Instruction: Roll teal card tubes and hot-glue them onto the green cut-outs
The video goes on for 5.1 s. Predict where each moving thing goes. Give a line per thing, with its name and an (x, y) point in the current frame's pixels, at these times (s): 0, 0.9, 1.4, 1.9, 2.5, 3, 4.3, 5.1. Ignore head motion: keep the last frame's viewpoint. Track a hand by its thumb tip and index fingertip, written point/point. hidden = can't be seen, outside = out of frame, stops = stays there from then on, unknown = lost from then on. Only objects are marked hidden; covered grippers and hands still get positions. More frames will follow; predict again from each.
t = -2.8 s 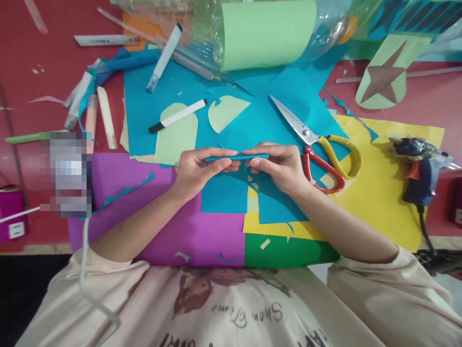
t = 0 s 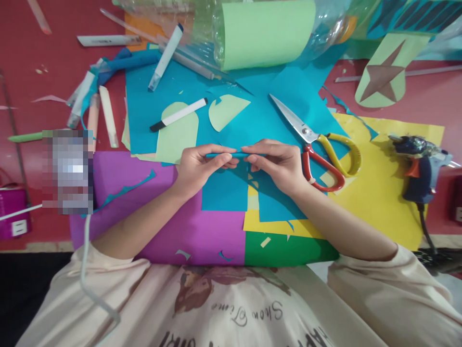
thin teal card tube: (237, 155) (236, 156) (218, 131) (225, 137) stops
small teal card piece: (224, 190) (224, 190) (224, 190) (226, 188) (232, 181) (235, 176) stops
white marker with black cap: (179, 115) (179, 115) (175, 107) stops
light green arch-shaped cut-out: (178, 133) (178, 133) (167, 121) (166, 126) stops
left hand: (237, 153)/(236, 152) (237, 157)/(238, 152) (210, 134)/(205, 134) (221, 149)/(226, 146) (232, 158)/(233, 158) (231, 157)/(236, 151) (234, 163)/(236, 157) (233, 159)/(233, 156)
right hand: (246, 160)/(237, 153) (246, 157)/(238, 156) (290, 126)/(266, 159) (232, 175)/(238, 168) (241, 160)/(245, 159) (245, 154)/(240, 152) (240, 164)/(236, 160) (242, 160)/(240, 158)

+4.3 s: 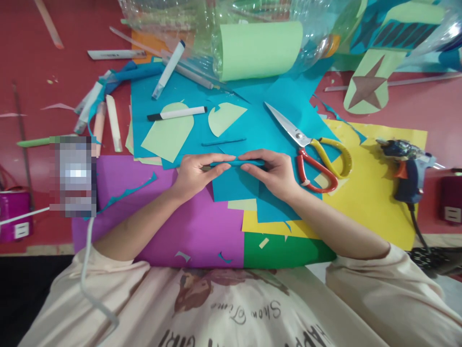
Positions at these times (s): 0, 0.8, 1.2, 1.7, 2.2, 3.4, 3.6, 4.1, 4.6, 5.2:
left hand: (233, 166)/(235, 161) (232, 161)/(232, 160) (230, 158)/(231, 156) (227, 155)/(232, 155) (231, 161)/(233, 158) (229, 157)/(233, 153) (231, 160)/(234, 157) (234, 167)/(235, 162) (232, 164)/(233, 162) (231, 164)/(233, 160)
right hand: (238, 166)/(234, 163) (240, 162)/(238, 161) (241, 160)/(240, 158) (243, 159)/(244, 156) (242, 160)/(241, 159) (250, 153)/(247, 151) (246, 156)/(244, 157) (238, 164)/(236, 164) (239, 165)/(236, 162) (242, 161)/(237, 162)

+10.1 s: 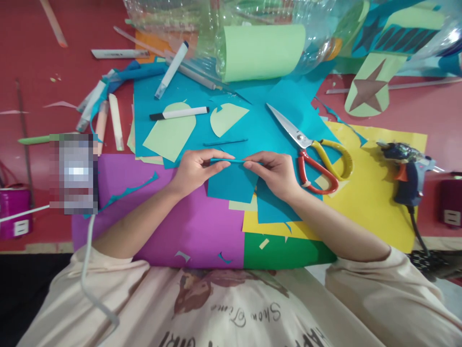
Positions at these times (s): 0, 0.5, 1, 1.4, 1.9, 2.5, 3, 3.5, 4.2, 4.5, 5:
left hand: (232, 163)/(233, 160) (232, 162)/(233, 159) (231, 161)/(233, 160) (229, 160)/(233, 157) (237, 166)/(235, 165) (234, 164)/(233, 167) (232, 159)/(236, 159) (231, 161)/(236, 158) (234, 168)/(240, 167) (233, 168)/(238, 166) (234, 163)/(235, 163)

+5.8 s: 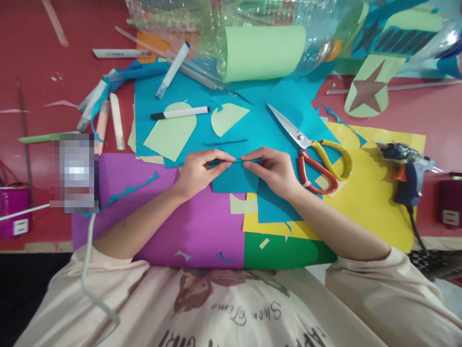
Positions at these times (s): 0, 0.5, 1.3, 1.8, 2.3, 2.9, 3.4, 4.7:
small teal card piece: (235, 176) (235, 177) (236, 174) (237, 174) (236, 172) (236, 171) (236, 170) (252, 169)
left hand: (236, 162)/(234, 163) (234, 165)/(230, 153) (234, 161)/(233, 157) (231, 160)/(235, 160) (232, 159)/(232, 157) (231, 156)/(233, 157) (232, 156)/(234, 156) (238, 176)/(242, 180)
right hand: (240, 162)/(238, 163) (240, 163)/(236, 165) (243, 162)/(238, 162) (242, 163)/(238, 164) (246, 155)/(241, 162) (244, 159)/(241, 159) (243, 159)/(240, 160) (244, 160)/(248, 169)

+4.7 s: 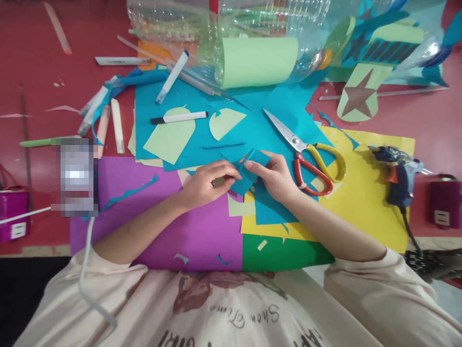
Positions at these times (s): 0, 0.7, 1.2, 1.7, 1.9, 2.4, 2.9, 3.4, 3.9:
small teal card piece: (249, 172) (248, 178) (245, 177) (245, 177) (244, 177) (242, 177) stops
left hand: (235, 179)/(240, 182) (242, 214)/(245, 154) (242, 210)/(242, 154) (242, 201)/(242, 156) (242, 202)/(240, 157) (242, 209)/(240, 155) (241, 206)/(237, 152) (242, 209)/(240, 151) (242, 208)/(240, 151)
right hand: (241, 163)/(245, 172) (234, 176)/(241, 180) (232, 176)/(245, 182) (227, 184)/(240, 181) (227, 184)/(242, 182) (228, 185)/(237, 185) (229, 181)/(243, 186) stops

